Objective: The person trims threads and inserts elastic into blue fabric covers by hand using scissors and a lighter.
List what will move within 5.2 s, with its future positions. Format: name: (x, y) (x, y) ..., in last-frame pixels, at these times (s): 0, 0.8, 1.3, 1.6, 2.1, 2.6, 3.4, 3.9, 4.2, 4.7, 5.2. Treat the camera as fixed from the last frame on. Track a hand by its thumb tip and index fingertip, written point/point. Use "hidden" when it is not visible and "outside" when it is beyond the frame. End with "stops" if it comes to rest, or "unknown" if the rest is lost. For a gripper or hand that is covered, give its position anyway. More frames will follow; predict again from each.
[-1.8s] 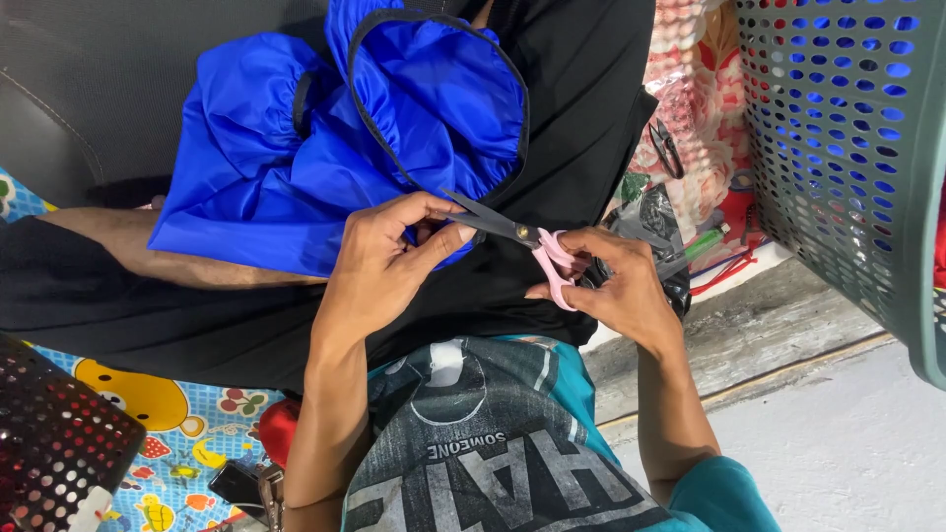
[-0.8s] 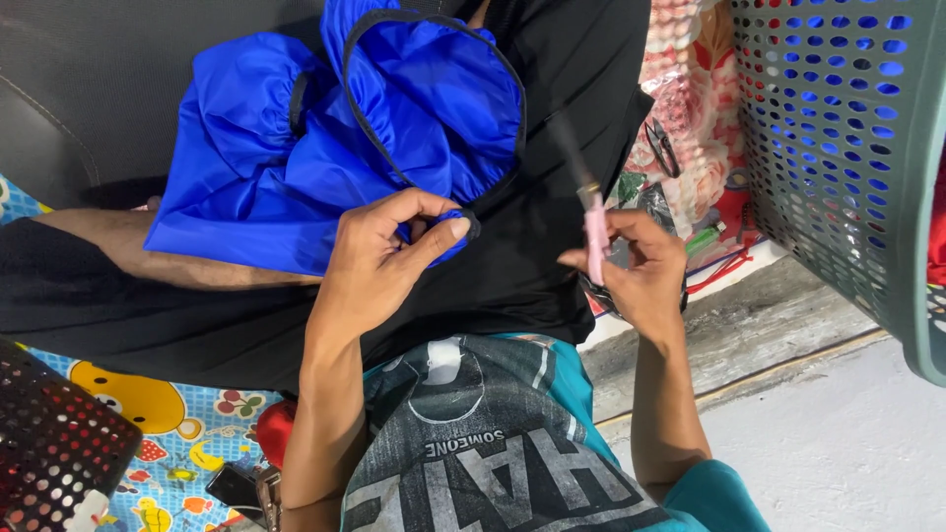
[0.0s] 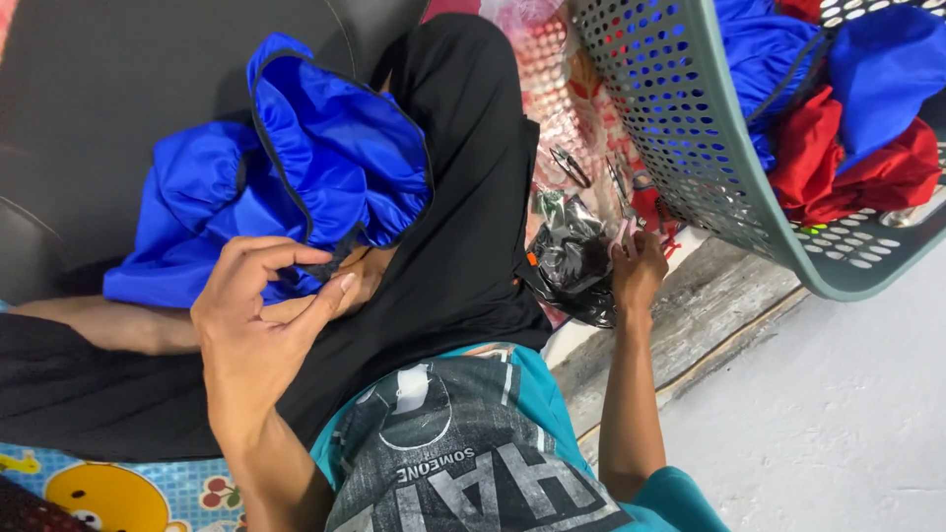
blue fabric cover with black elastic trim: (281, 192) (217, 300) (179, 459) outside (170, 501) (91, 352) (37, 265) (62, 247) (65, 239) (76, 234) (77, 235)
pink-handled scissors: (625, 222) hidden hidden hidden hidden (606, 222) stops
small black thread snips: (569, 166) (559, 162) (553, 159) (563, 155) (552, 154) (240, 388) (204, 250) (245, 280) (236, 310) (231, 321) (214, 319)
left hand: (344, 273)/(317, 263) (212, 313)/(147, 304) (110, 420)/outside (92, 464)/outside (98, 418)/outside (61, 379)/outside (99, 286)/(6, 275) (103, 287)/(72, 294) (100, 283)/(69, 288) (119, 269)/(112, 285) (119, 271)/(105, 281)
right hand: (619, 245)/(632, 235) (553, 167)/(560, 162) (538, 160)/(573, 129) (559, 161)/(588, 139) (552, 159)/(573, 119) (221, 293)/(210, 292) (205, 226)/(195, 228) (217, 251)/(210, 239) (211, 255)/(199, 244) (219, 254)/(204, 245) (207, 249)/(190, 244)

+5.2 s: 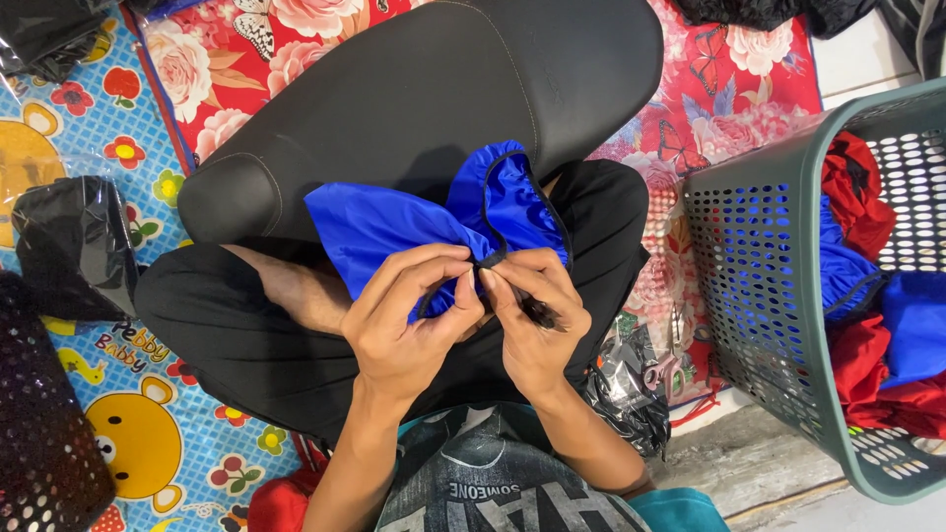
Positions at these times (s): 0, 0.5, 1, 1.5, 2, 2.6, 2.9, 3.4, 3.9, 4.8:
small black thread snips: (537, 312) (530, 320) (530, 319) (536, 310) (541, 307) (533, 315) (535, 315) (539, 308) (574, 268) (557, 268)
left hand: (459, 261)/(464, 265) (471, 267)/(469, 262) (475, 270)/(471, 258) (474, 268)/(473, 259) (476, 265)/(474, 259) (475, 265)/(473, 258) (473, 269)/(474, 260) (472, 270)/(472, 263) (258, 330)/(272, 331) (176, 423)/(154, 425)
right hand: (486, 266)/(491, 260) (485, 270)/(490, 265) (490, 274)/(493, 263) (484, 264)/(493, 256) (488, 262)/(497, 254) (485, 264)/(494, 256) (486, 262)/(496, 254) (492, 259)/(500, 254) (520, 247)/(523, 246) (528, 238)/(514, 257)

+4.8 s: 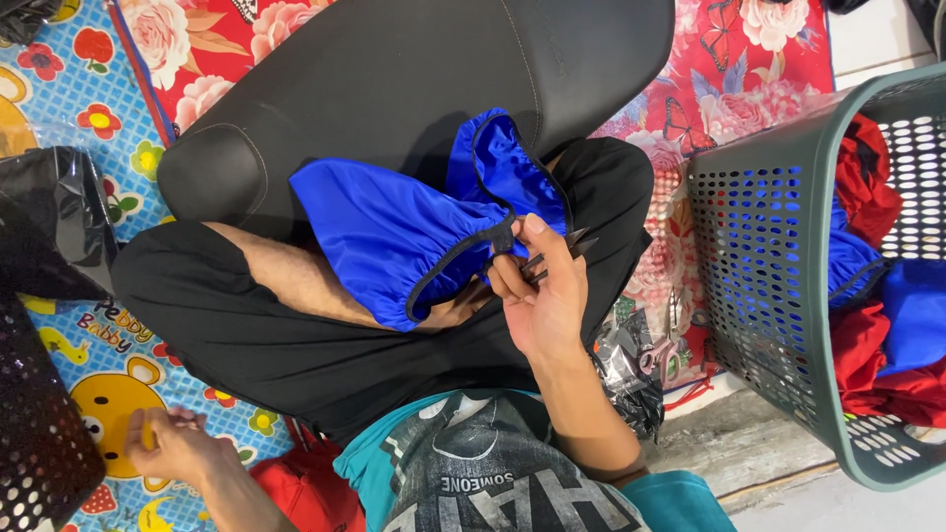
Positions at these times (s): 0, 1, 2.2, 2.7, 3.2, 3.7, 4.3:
blue fabric cover with black elastic trim: (429, 219) (445, 214) (452, 212) (451, 214) (466, 207) stops
small black thread snips: (559, 253) (552, 272) (547, 278) (529, 264) (572, 284) stops
left hand: (164, 404)/(142, 406) (435, 281)/(470, 279) (442, 247)/(449, 267) (437, 254)/(441, 275) (435, 268)/(437, 284) (494, 255)/(476, 255) (498, 234)/(493, 241)
right hand: (529, 221)/(514, 241) (487, 264)/(493, 235) (488, 266)/(482, 249) (500, 245)/(496, 260) (512, 260)/(515, 255) (505, 247)/(502, 253) (510, 249)/(502, 255)

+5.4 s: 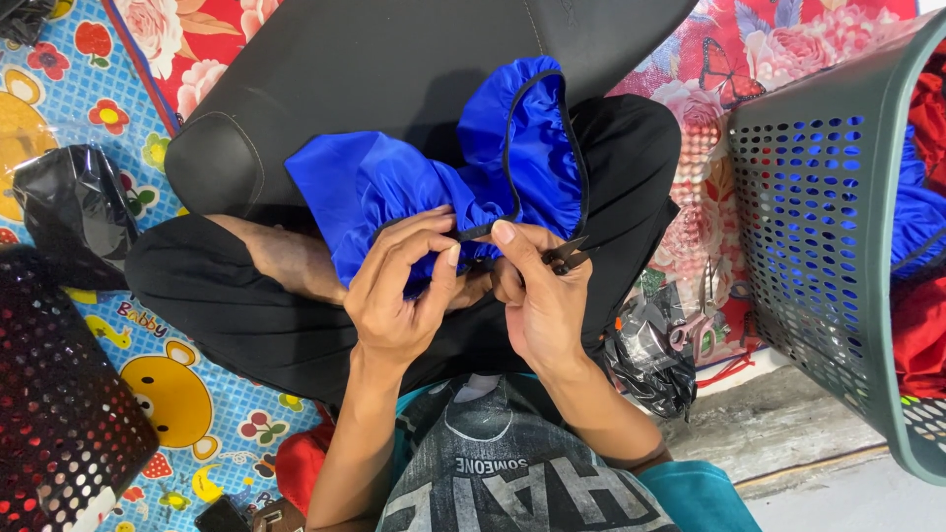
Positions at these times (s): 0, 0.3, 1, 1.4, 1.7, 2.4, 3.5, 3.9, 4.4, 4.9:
small black thread snips: (563, 256) (564, 254) (563, 260) (561, 260) (561, 259) (565, 251) (483, 269) (482, 265) (483, 264) (489, 268)
left hand: (452, 239)/(451, 238) (458, 242)/(450, 247) (454, 233)/(461, 245) (453, 236)/(459, 245) (453, 236)/(455, 246) (455, 239)/(455, 242) (473, 243)/(468, 246) (471, 243)/(467, 246) (470, 241)/(468, 249) (473, 242)/(475, 256)
right hand: (499, 229)/(489, 227) (501, 226)/(490, 224) (496, 233)/(489, 227) (494, 233)/(487, 227) (496, 231)/(486, 225) (502, 229)/(492, 227) (494, 277)/(479, 258) (493, 273)/(477, 254) (497, 274)/(482, 258) (500, 276)/(485, 260)

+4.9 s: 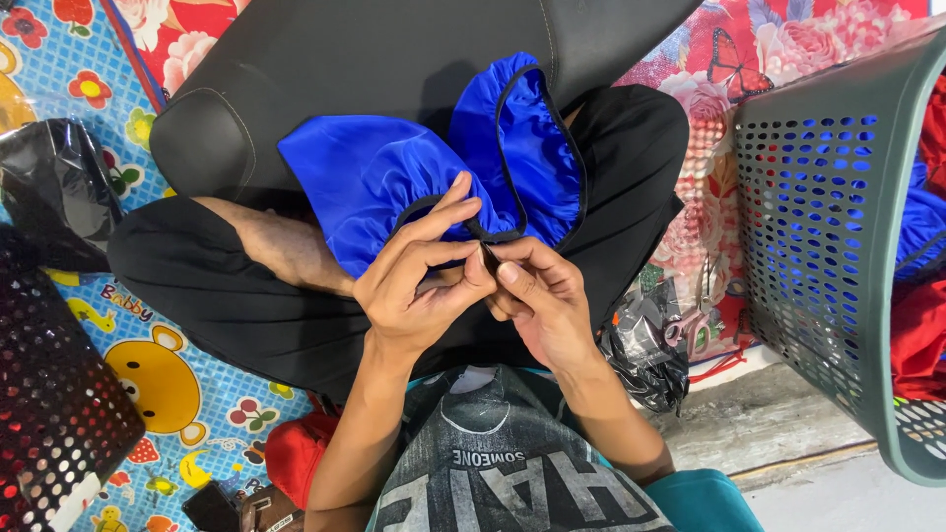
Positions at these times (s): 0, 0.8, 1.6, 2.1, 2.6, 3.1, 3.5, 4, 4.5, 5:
blue fabric cover with black elastic trim: (438, 166) (437, 164) (436, 165) (436, 165) (435, 171) (435, 189) (435, 194) (467, 186) (498, 192) (506, 190)
small black thread snips: (491, 262) (489, 260) (490, 259) (503, 268) (543, 255) (560, 254) (559, 268) (582, 274) (713, 258) (665, 255)
left hand: (478, 236)/(479, 250) (476, 237)/(477, 252) (478, 238)/(479, 253) (475, 236)/(475, 251) (468, 239)/(465, 249) (121, 378)/(115, 375) (170, 376)/(128, 397) (528, 261)/(529, 239) (523, 238)/(523, 230) (515, 232)/(509, 216)
right hand: (502, 270)/(486, 253) (501, 266)/(486, 256) (503, 265)/(487, 256) (519, 274)/(500, 265) (503, 223)/(516, 206) (518, 224)/(528, 212) (518, 244)/(525, 225) (531, 255)/(533, 243) (709, 255)/(717, 246) (701, 310)/(712, 307)

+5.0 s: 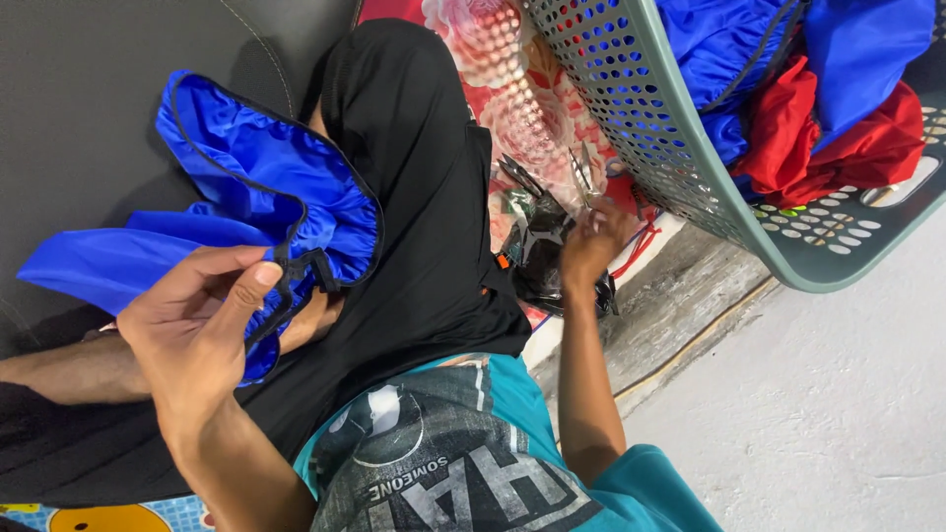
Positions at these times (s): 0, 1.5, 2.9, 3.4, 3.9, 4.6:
blue fabric cover with black elastic trim: (229, 229) (193, 255) (207, 247) (202, 247) (186, 272) (129, 294)
green lighter: hidden (387, 260) (397, 238) (400, 235) (380, 250) (230, 247)
left hand: (272, 266)/(255, 253) (332, 280)/(329, 273) (330, 273)/(333, 267) (330, 275)/(332, 269) (303, 347)/(304, 347) (199, 407)/(182, 413)
right hand: (588, 207)/(594, 200) (393, 233)/(371, 274) (362, 243)/(363, 244) (361, 241)/(362, 247) (315, 269)/(316, 262) (183, 292)/(191, 282)

